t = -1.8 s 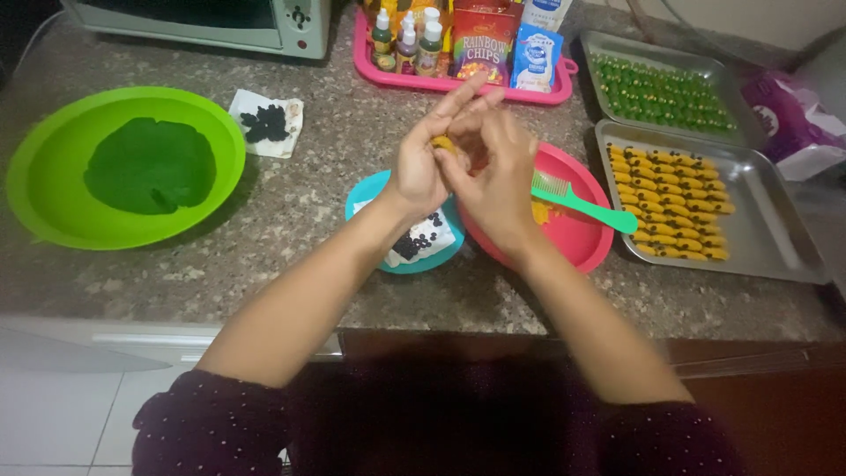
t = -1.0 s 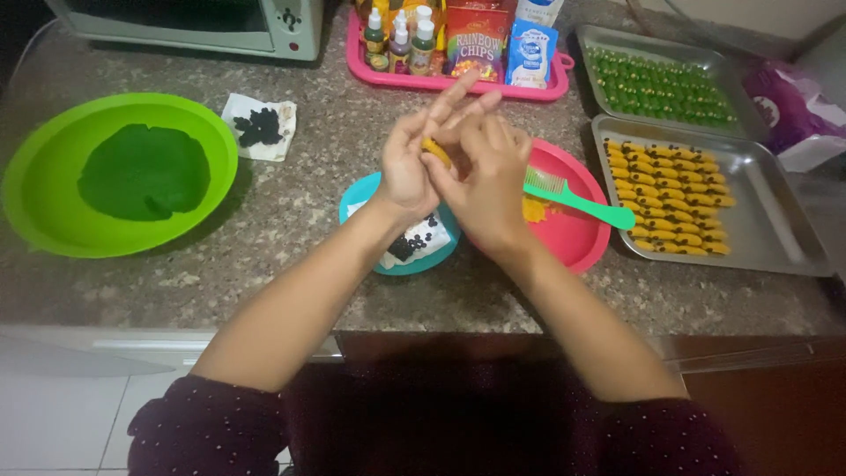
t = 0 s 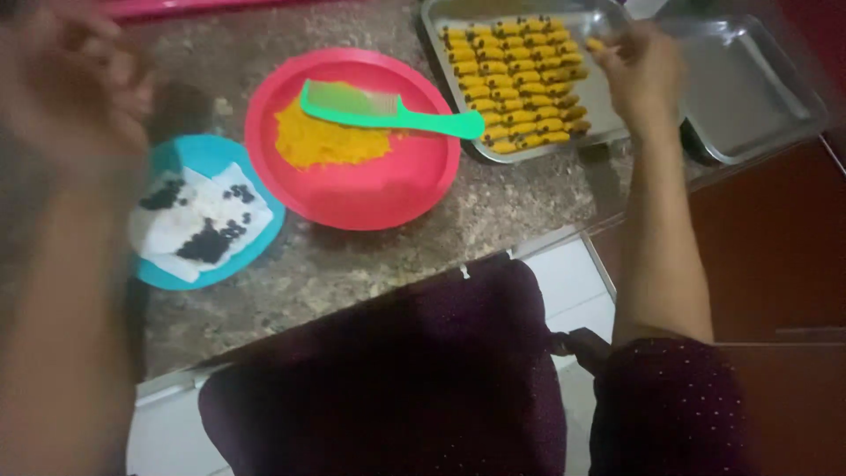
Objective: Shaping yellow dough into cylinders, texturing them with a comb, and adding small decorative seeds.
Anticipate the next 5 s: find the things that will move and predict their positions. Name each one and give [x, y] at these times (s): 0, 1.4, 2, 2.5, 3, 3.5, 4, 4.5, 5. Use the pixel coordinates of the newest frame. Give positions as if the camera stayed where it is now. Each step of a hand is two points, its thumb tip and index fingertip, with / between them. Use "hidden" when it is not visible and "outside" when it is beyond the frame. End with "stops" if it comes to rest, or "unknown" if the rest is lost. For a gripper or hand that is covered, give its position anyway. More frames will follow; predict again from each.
green plastic comb: [394, 116] [394, 116] [358, 90] [419, 115] stops
yellow dough cylinder: [596, 46] hidden [589, 77] stops
yellow dough cylinder: hidden hidden hidden hidden hidden hidden [317, 68] [286, 71] [322, 17]
left hand: [5, 39]/[104, 38] [57, 32]/[140, 41] [93, 39]/[205, 48] [109, 23]/[226, 41] [136, 29]/[235, 32] [135, 26]/[237, 28] outside outside [297, 28]/[303, 4]
right hand: [592, 47]/[599, 44] [515, 61]/[524, 52] [406, 107]/[396, 73] [328, 125]/[314, 86] [323, 115]/[337, 115] [328, 109]/[322, 97] [323, 74]/[316, 44] [268, 85]/[258, 47] [300, 27]/outside

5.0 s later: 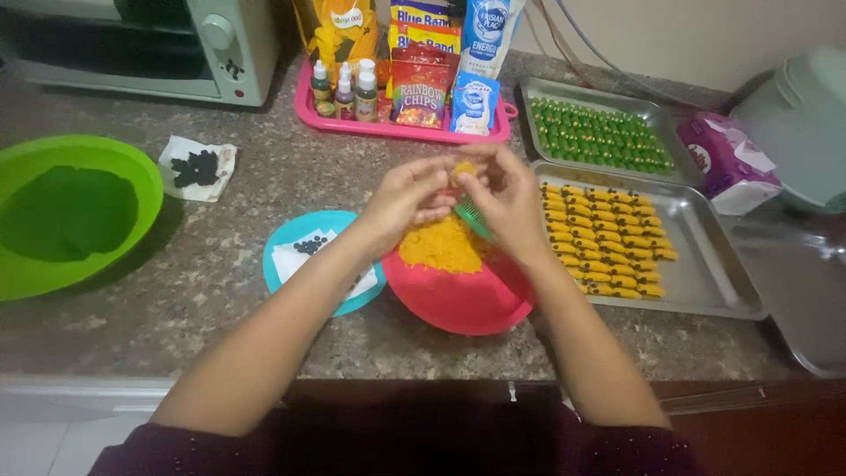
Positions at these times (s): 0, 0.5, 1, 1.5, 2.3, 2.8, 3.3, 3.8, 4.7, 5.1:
yellow dough cylinder: [464, 172] [463, 187] [469, 196] [477, 177] hidden hidden hidden hidden hidden [438, 241]
left hand: [445, 174]/[451, 160] [461, 195]/[462, 186] [455, 199]/[460, 203] [447, 236]/[438, 215] [435, 248]/[435, 179] [454, 184]/[505, 183] [386, 176]/[457, 164] [404, 179]/[455, 165] [398, 172]/[443, 154] [389, 172]/[480, 178]
right hand: [450, 177]/[459, 148] [456, 198]/[457, 171] [457, 206]/[462, 191] [469, 188]/[475, 163] [453, 258]/[433, 161] [434, 254]/[396, 150] [374, 330]/[311, 242] [389, 195]/[381, 132] [414, 187]/[424, 110] [432, 179]/[436, 110]

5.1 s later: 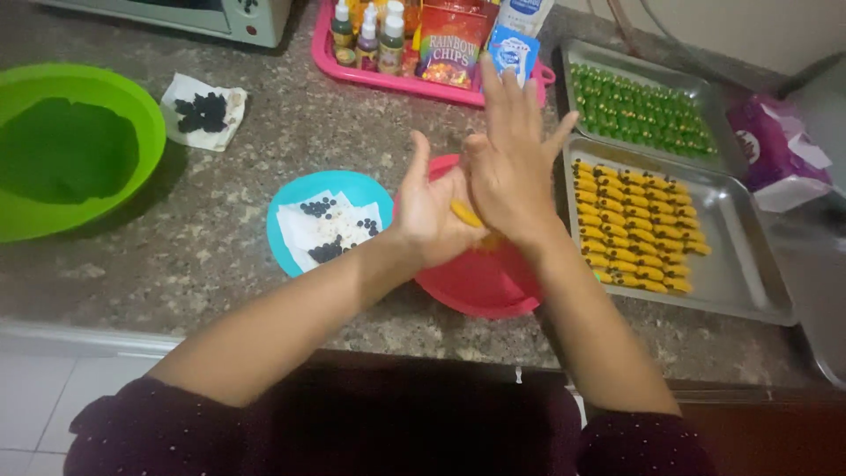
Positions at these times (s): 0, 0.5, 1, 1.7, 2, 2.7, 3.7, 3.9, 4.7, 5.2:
green plastic comb: [599, 275] [599, 275] [599, 275] [529, 227] [525, 232] [479, 169] [508, 206] [520, 214] [499, 198] [513, 221]
yellow dough cylinder: [465, 213] [452, 187] [528, 131] [517, 158] [509, 149] [479, 154] [514, 195] [520, 192] [490, 164] [475, 148]
left hand: [417, 131]/[517, 146] [382, 114]/[472, 109] [386, 103]/[441, 84] [477, 160]/[460, 130] [492, 186]/[487, 163] [465, 146]/[465, 127] [490, 173]/[494, 159] [488, 172]/[507, 172] [467, 162]/[471, 136] [453, 130]/[468, 107]
right hand: [471, 141]/[480, 60] [476, 148]/[485, 134] [513, 140]/[521, 142] [515, 163]/[524, 162] [511, 155]/[514, 156] [481, 160]/[483, 150] [520, 139]/[525, 81] [542, 128]/[539, 86] [497, 174]/[495, 164] [476, 162]/[473, 145]

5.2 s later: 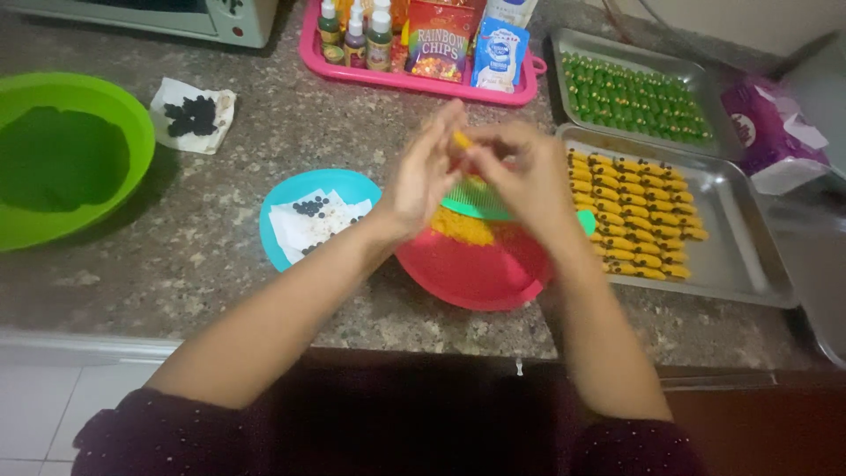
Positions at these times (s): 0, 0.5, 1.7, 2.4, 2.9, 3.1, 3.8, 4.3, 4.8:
yellow dough cylinder: [463, 140] [425, 131] [310, 104] [325, 119] [314, 111] [320, 110] [325, 111] [330, 113] [323, 111]
left hand: [441, 123]/[456, 100] [416, 89]/[468, 84] [301, 76]/[357, 56] [321, 76]/[348, 79] [323, 82]/[367, 68] [310, 78]/[354, 57] [313, 77]/[359, 54] [319, 79]/[362, 58] [336, 82]/[373, 59]
right hand: [464, 154]/[461, 137] [503, 126]/[496, 119] [322, 199]/[334, 199] [325, 111]/[318, 102] [323, 117]/[311, 101] [345, 142]/[341, 145] [331, 199]/[345, 209] [328, 133]/[327, 128] [306, 120]/[315, 114]

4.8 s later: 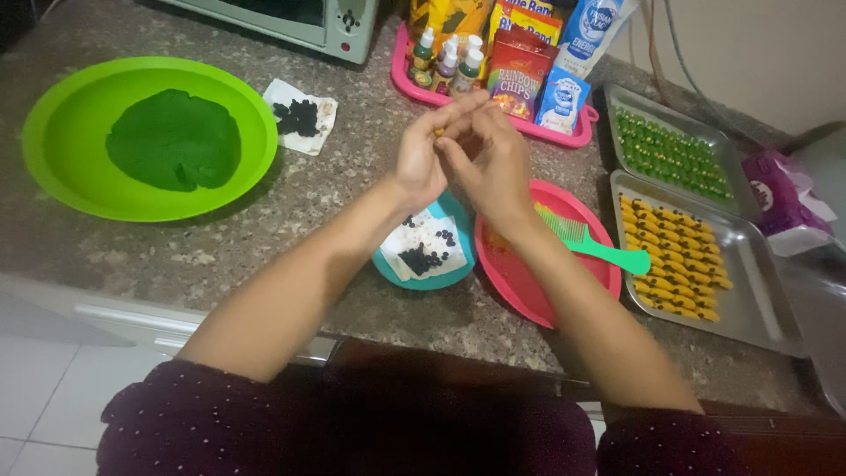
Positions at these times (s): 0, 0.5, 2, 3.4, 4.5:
yellow dough cylinder: [439, 132] [444, 136] [464, 163] [451, 151] [723, 212]
left hand: [448, 108]/[480, 92] [441, 108]/[479, 88] [465, 138]/[500, 118] [453, 125]/[489, 105] [462, 121]/[502, 108]
right hand: [437, 141]/[447, 136] [438, 147]/[457, 128] [476, 188]/[481, 180] [444, 155]/[454, 138] [722, 222]/[723, 215]

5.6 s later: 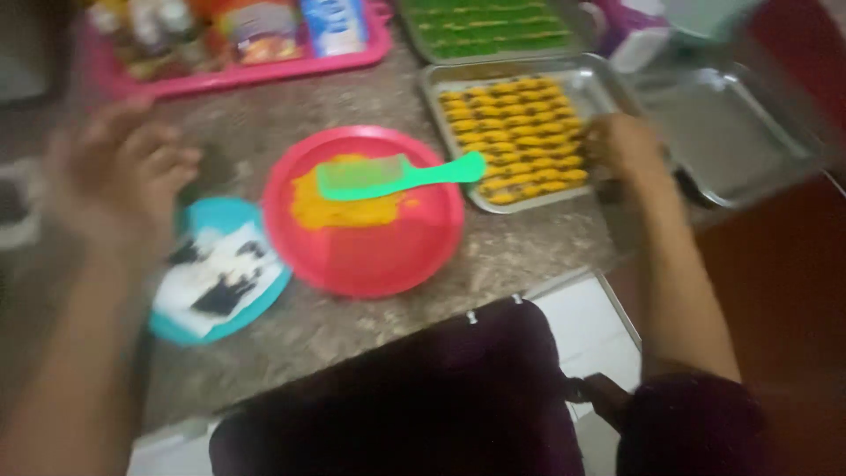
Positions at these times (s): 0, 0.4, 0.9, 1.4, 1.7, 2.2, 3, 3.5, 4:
green plastic comb: [403, 177] [408, 175] [383, 168] stops
yellow dough cylinder: [556, 135] [571, 147] stops
left hand: [50, 148]/[141, 110] [67, 128]/[160, 115] [67, 141]/[163, 128] [76, 145]/[168, 133] [84, 146]/[176, 135] [94, 149]/[182, 140] [93, 131]/[187, 114] [205, 80]/[264, 52] [208, 96]/[275, 77]
right hand: [587, 147]/[585, 139] [436, 163]/[439, 145] [381, 187]/[361, 155] [379, 200]/[376, 154] [354, 224]/[340, 201] [350, 222]/[360, 218] [332, 193]/[324, 183] [348, 198]/[343, 203] [355, 204]/[351, 209]

